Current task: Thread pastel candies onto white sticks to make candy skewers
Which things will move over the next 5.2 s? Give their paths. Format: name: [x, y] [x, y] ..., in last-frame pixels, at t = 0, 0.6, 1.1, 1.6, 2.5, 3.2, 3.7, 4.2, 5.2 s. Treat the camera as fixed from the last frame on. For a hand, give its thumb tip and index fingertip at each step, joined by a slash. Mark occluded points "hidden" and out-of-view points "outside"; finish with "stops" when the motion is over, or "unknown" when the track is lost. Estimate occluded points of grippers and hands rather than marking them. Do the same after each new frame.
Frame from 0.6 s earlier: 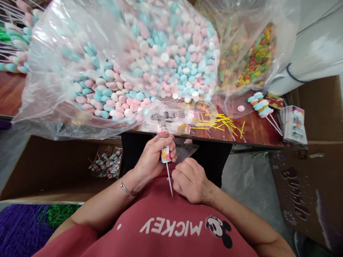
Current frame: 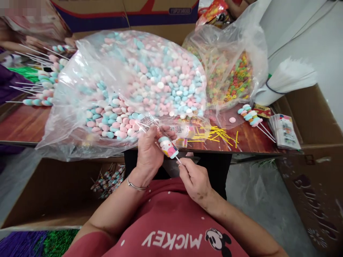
candy skewer in a clear printed wrapper: [167, 146] [167, 144] [174, 134] [179, 135] [181, 135] [182, 133] [197, 133] [193, 124] [186, 134]
left hand: [157, 123]/[160, 127] [177, 126]/[171, 130] [189, 141]/[187, 141] [186, 149]/[181, 147] [184, 143]/[182, 148] [193, 143]/[190, 152] [195, 119]/[197, 118] [206, 116]/[203, 122] [198, 123]/[194, 129]
right hand: [181, 166]/[176, 166] [179, 159]/[173, 161] [187, 152]/[181, 154] [189, 153]/[187, 151] [194, 154]/[190, 149] [198, 147]/[191, 146] [211, 138]/[204, 141] [216, 102]/[210, 93] [194, 127]/[191, 130]

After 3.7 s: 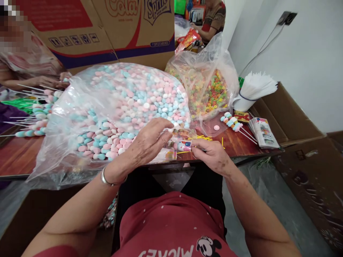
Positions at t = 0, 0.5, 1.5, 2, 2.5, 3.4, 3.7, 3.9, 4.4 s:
candy skewer in a clear printed wrapper: [178, 145] [175, 137] [169, 146] [174, 156] [183, 159] [174, 151] [181, 151] [183, 153] [178, 153]
yellow twist tie: hidden hidden hidden hidden hidden hidden [206, 133] [192, 140] [183, 143]
left hand: [172, 133]/[176, 131] [185, 128]/[184, 134] [177, 136]/[177, 141] [186, 146]/[183, 156] [190, 162]/[189, 165] [180, 143]/[177, 145] [188, 143]/[184, 144] [191, 142]/[188, 144] [184, 141]/[180, 143]
right hand: [192, 147]/[188, 151] [191, 116]/[186, 109] [176, 139]/[175, 142] [192, 146]/[186, 142] [190, 160]/[193, 165] [214, 138]/[210, 142] [211, 132]/[207, 135] [191, 140]/[188, 143] [187, 144]/[185, 149]

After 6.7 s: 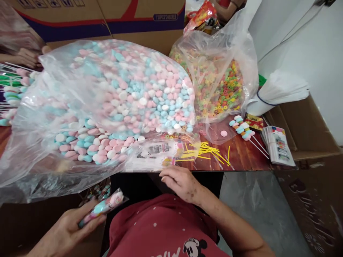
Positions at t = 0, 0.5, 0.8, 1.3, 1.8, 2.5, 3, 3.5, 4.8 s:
pastel candy skewer on a white stick: [240, 130] [240, 130] [240, 130] [240, 130] [240, 130] [240, 130] [240, 130] [240, 130] [198, 153]
clear printed candy wrapper: [155, 151] [155, 151] [157, 150] [165, 150] [169, 149] [168, 161] [177, 174] [180, 169] [159, 169]
right hand: [162, 178]/[158, 181] [174, 157]/[172, 155] [178, 149]/[176, 153] [176, 144]/[176, 149] [178, 143]/[177, 147] [181, 160]/[179, 156] [189, 168]/[187, 174] [189, 166]/[187, 171] [228, 159]/[223, 156]

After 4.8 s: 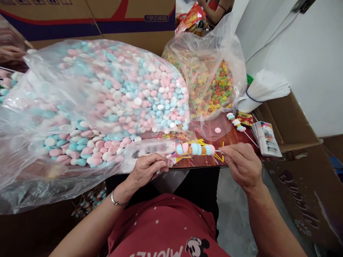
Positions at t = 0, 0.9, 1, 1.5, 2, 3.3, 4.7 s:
pastel candy skewer on a white stick: [195, 149] [201, 154] [202, 153] [197, 154] [197, 160] [196, 157] [190, 152]
clear printed candy wrapper: [158, 167] [156, 166] [157, 165] [156, 162] [159, 164] [159, 162] [161, 155]
left hand: [166, 162]/[166, 167] [167, 161]/[161, 169] [167, 161]/[161, 169] [168, 160]/[161, 169] [168, 164]/[163, 172] [165, 160]/[164, 164] [171, 153]/[170, 157]
right hand: [223, 153]/[218, 150] [228, 155]/[222, 153] [230, 154]/[223, 152] [224, 157]/[218, 155] [221, 158]/[215, 157] [222, 153]/[217, 154] [215, 149]/[210, 151]

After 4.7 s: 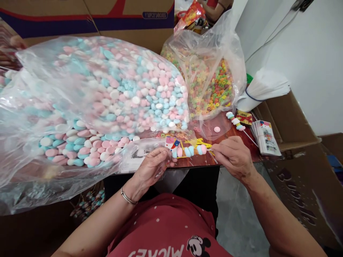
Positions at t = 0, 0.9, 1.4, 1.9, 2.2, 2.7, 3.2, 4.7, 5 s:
pastel candy skewer on a white stick: [189, 151] [185, 149] [187, 148] [189, 148] [191, 148] [191, 148] [192, 148] [195, 145] [192, 148]
clear printed candy wrapper: [160, 155] [159, 152] [153, 148] [151, 154] [158, 157] [167, 154] [171, 162] [159, 157] [157, 158]
left hand: [169, 153]/[169, 157] [168, 148]/[169, 152] [160, 143]/[163, 148] [151, 135]/[156, 138] [162, 147]/[164, 150] [167, 154]/[170, 154] [168, 162]/[170, 160] [158, 156]/[159, 159] [158, 155]/[160, 159]
right hand: [214, 148]/[209, 151] [207, 153]/[199, 152] unknown

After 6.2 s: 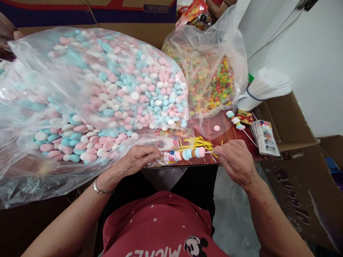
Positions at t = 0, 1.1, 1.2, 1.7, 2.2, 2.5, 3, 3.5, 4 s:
pastel candy skewer on a white stick: [187, 154] [183, 157] [182, 159] [176, 162] [178, 162] [182, 152] [179, 150] [176, 149] [177, 138]
clear printed candy wrapper: [158, 158] [158, 160] [157, 161] [155, 161] [156, 161] [160, 148] [157, 130] [159, 130] [167, 123]
left hand: [159, 155]/[159, 160] [162, 155]/[161, 159] [162, 155]/[161, 160] [163, 156]/[158, 162] [167, 156]/[159, 162] [156, 134]/[168, 145] [173, 134]/[170, 129] [176, 127]/[173, 131] [187, 143]/[184, 141]
right hand: [218, 152]/[212, 152] [211, 157]/[207, 161] [210, 158]/[205, 161] [202, 163]/[198, 163] [202, 163]/[198, 166] [206, 160]/[201, 162] [199, 163]/[192, 160] [190, 167]/[185, 171] [189, 161]/[185, 168]

